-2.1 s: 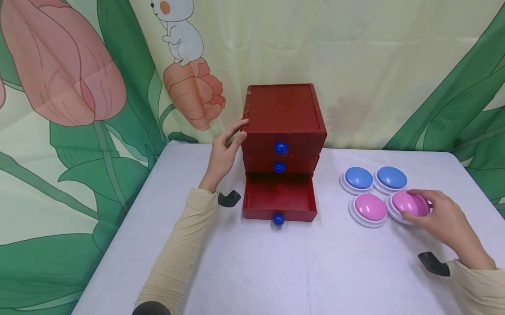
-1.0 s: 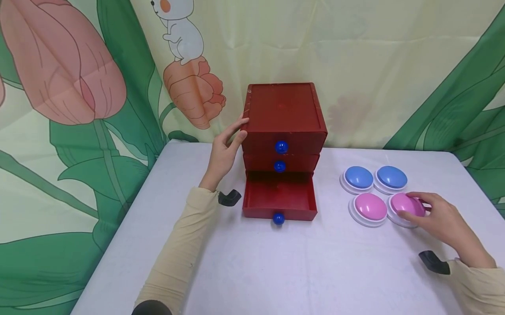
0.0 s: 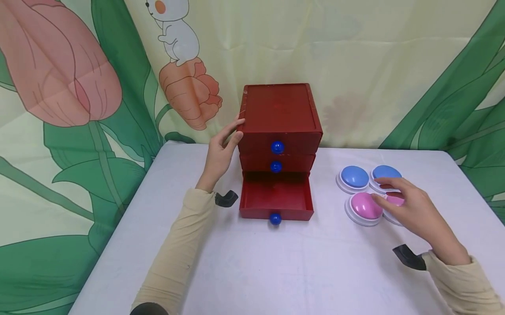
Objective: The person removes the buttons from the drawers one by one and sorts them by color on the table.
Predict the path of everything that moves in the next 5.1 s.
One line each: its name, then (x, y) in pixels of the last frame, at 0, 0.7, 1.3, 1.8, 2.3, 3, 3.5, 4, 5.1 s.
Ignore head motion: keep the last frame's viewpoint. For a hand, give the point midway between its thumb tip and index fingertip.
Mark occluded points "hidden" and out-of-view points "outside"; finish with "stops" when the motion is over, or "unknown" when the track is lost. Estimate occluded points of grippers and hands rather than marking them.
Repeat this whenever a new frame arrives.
right hand: (378, 192) (347, 198) (326, 206) (315, 212) (306, 220) (293, 225) (286, 226) (282, 226) (278, 223)

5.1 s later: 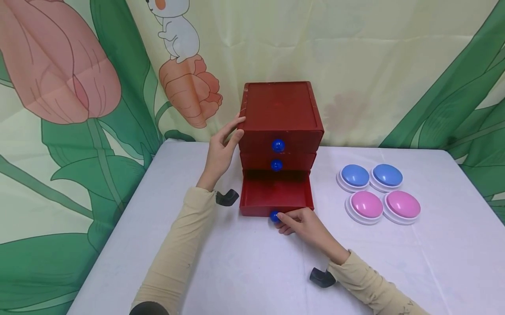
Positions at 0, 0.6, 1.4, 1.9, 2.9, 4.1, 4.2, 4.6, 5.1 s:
red drawer with blue knob: (277, 198) (277, 196) (276, 193) (275, 189) (275, 183) (276, 178) stops
right hand: (279, 222) (279, 218) (278, 213) (278, 205) (279, 193) (279, 185) (279, 185) (279, 183) (286, 181)

